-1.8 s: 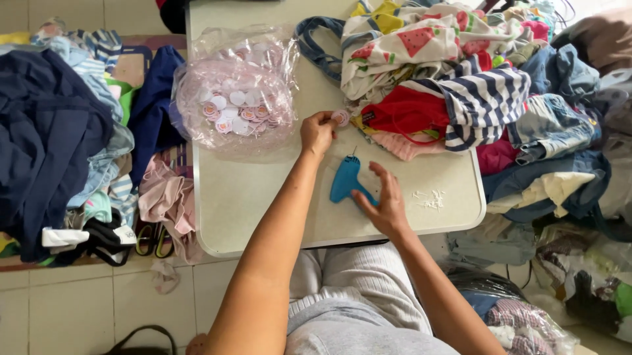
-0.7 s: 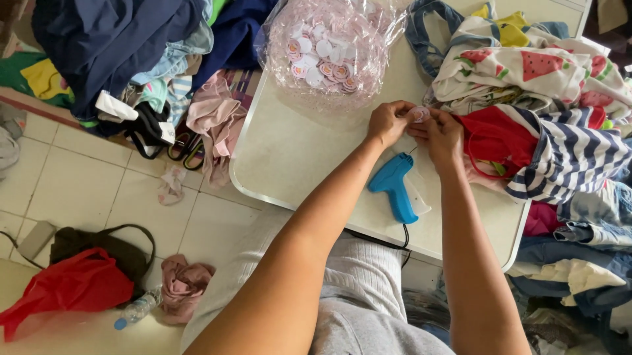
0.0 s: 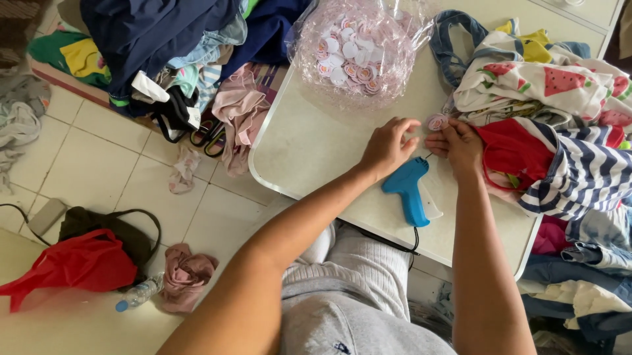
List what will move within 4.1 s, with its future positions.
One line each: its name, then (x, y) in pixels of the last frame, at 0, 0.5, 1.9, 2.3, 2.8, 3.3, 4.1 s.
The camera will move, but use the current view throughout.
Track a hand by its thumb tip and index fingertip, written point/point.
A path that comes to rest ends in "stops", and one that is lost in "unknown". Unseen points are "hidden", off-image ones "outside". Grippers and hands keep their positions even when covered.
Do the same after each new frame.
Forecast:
black and yellow scissors: (210, 135) (215, 134) (246, 151) (433, 126) (442, 114) stops
left hand: (414, 140)/(419, 125) (210, 145)/(208, 128) (232, 170)/(244, 156) (435, 132)/(441, 126) (446, 119)/(446, 115) (445, 117)/(443, 115) (426, 118)/(426, 115)
right hand: (445, 123)/(445, 120) (445, 124)/(447, 118) (444, 124)/(446, 119) (442, 121)/(443, 117) (442, 124)/(439, 117) (446, 116)/(440, 113) (468, 121)/(471, 104)

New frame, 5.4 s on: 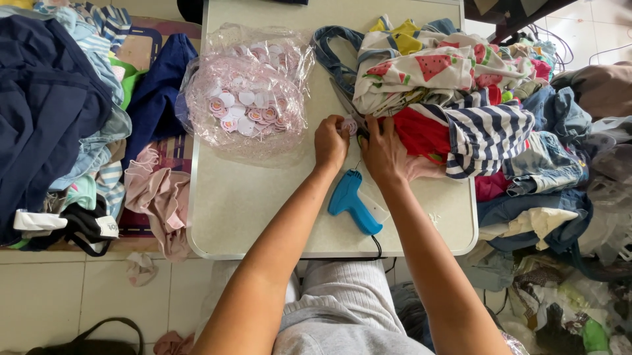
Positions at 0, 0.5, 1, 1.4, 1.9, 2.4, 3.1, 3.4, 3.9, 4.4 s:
blue tagging gun: (348, 197) (348, 197) (348, 197) (348, 197) (348, 197) (349, 202) (351, 243) (360, 241) (357, 232) (357, 234)
black and yellow scissors: (357, 118) (357, 119) (358, 117) (360, 119) (363, 132) stops
pale pink underwear: (158, 197) (158, 197) (158, 197) (158, 197) (158, 197) (158, 197) (158, 197) (158, 197) (154, 193) (118, 252)
left hand: (347, 128)/(343, 121) (352, 148)/(353, 128) (352, 152)/(354, 128) (353, 154)/(358, 132) (298, 210)/(304, 192) (294, 286)/(303, 277) (279, 302)/(285, 289) (270, 288)/(283, 283) (191, 222)/(172, 222) (67, 271)/(28, 259)
right hand: (365, 139)/(369, 118) (364, 138)/(371, 116) (362, 140)/(371, 115) (363, 147)/(376, 118) (373, 222)/(383, 208) (357, 225)/(369, 207) (347, 264)/(329, 228) (353, 240)/(339, 229) (345, 229)/(334, 222) (345, 231)/(333, 223)

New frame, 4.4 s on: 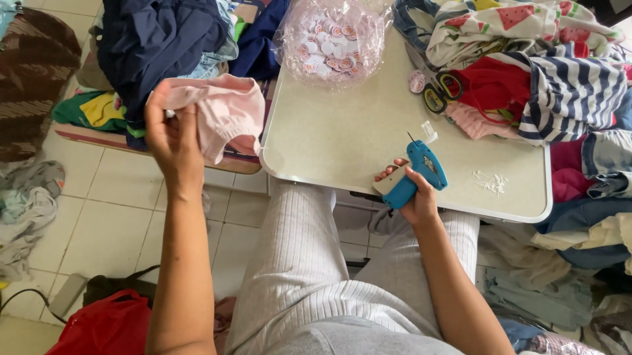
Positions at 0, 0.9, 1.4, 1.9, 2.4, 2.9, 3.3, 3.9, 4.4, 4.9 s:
blue tagging gun: (420, 171) (418, 172) (418, 172) (417, 173) (415, 174) (417, 172) (419, 173) (418, 179) (450, 182) (455, 177)
pale pink underwear: (223, 110) (364, 121) (366, 125) (361, 157) (355, 156) (360, 156) (357, 168) (352, 168) (364, 173) (373, 178)
left hand: (191, 103)/(169, 83) (346, 147)/(334, 121) (344, 149)/(346, 130) (340, 159)/(344, 167) (364, 184)/(361, 174) (352, 168)/(346, 150) (354, 151)/(353, 141) (325, 140)/(319, 138) (331, 160)/(330, 158) (341, 146)/(332, 160)
right hand: (407, 167)/(396, 160) (402, 171)/(394, 166) (401, 172)/(393, 168) (397, 174)/(393, 166) (391, 176)/(390, 167) (393, 174)/(392, 166) (395, 175)/(392, 167) (388, 177)/(390, 180) (414, 180)/(425, 172) (443, 171)/(435, 167)

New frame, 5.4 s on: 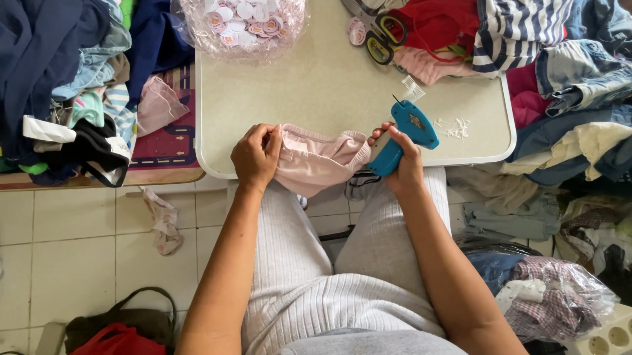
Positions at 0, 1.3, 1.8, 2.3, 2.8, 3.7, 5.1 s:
blue tagging gun: (409, 132) (396, 148) (373, 151) (455, 144) (400, 97) (379, 110) (382, 110)
pale pink underwear: (316, 161) (304, 177) (306, 181) (352, 201) (327, 142) (323, 145) (323, 145)
left hand: (279, 129)/(276, 136) (258, 160)/(245, 141) (274, 173)/(270, 174) (303, 210)/(304, 189) (278, 133)/(272, 112) (256, 34)/(263, 29) (268, 50)/(269, 51)
right hand: (391, 128)/(383, 126) (359, 158)/(364, 147) (354, 176)/(359, 156) (407, 163)/(417, 145) (366, 109)/(367, 105) (373, 110)/(355, 110) (375, 109)/(357, 108)

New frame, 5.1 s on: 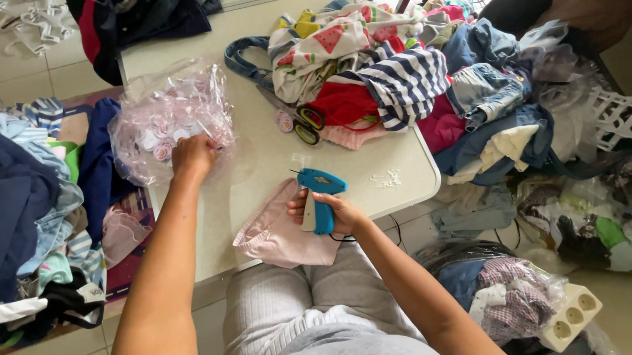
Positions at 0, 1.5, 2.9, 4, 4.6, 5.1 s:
blue tagging gun: (320, 191) (322, 189) (324, 190) (331, 252) (329, 254) (327, 261)
round pink paper tag: hidden (184, 160) (203, 184) (282, 224) (290, 228) (281, 239)
left hand: (212, 150)/(213, 149) (185, 151)/(184, 148) (206, 189)/(203, 183) (284, 229)/(281, 220) (289, 239)/(294, 233) (279, 239)/(287, 232)
right hand: (313, 193)/(299, 194) (314, 193)/(300, 193) (313, 195)/(302, 190) (312, 279)/(302, 265) (309, 278)/(297, 266) (305, 288)/(294, 276)

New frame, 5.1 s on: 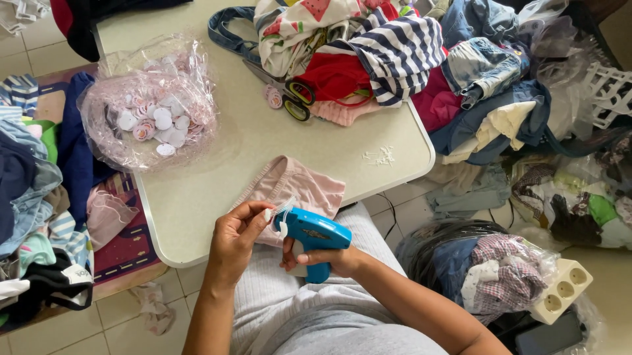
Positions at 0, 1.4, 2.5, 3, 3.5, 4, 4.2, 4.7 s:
blue tagging gun: (316, 236) (312, 239) (313, 235) (313, 233) (309, 231) (300, 229) (294, 228) (322, 205)
round pink paper tag: (269, 214) (267, 222) (268, 214) (271, 209) (261, 209) (223, 221) (227, 222) hidden
left hand: (266, 214)/(274, 207) (269, 220)/(274, 223) (275, 216)/(276, 215) (275, 218)/(276, 212) (269, 220)/(265, 203) (233, 226)/(228, 213) (239, 223)/(234, 212) (256, 201)/(254, 191)
right hand: (294, 263)/(282, 252) (299, 262)/(288, 259) (291, 256)/(288, 254) (292, 252)/(290, 253) (292, 247)/(288, 248) (290, 243)/(285, 245) (285, 242)/(282, 244) (311, 210)/(305, 217)

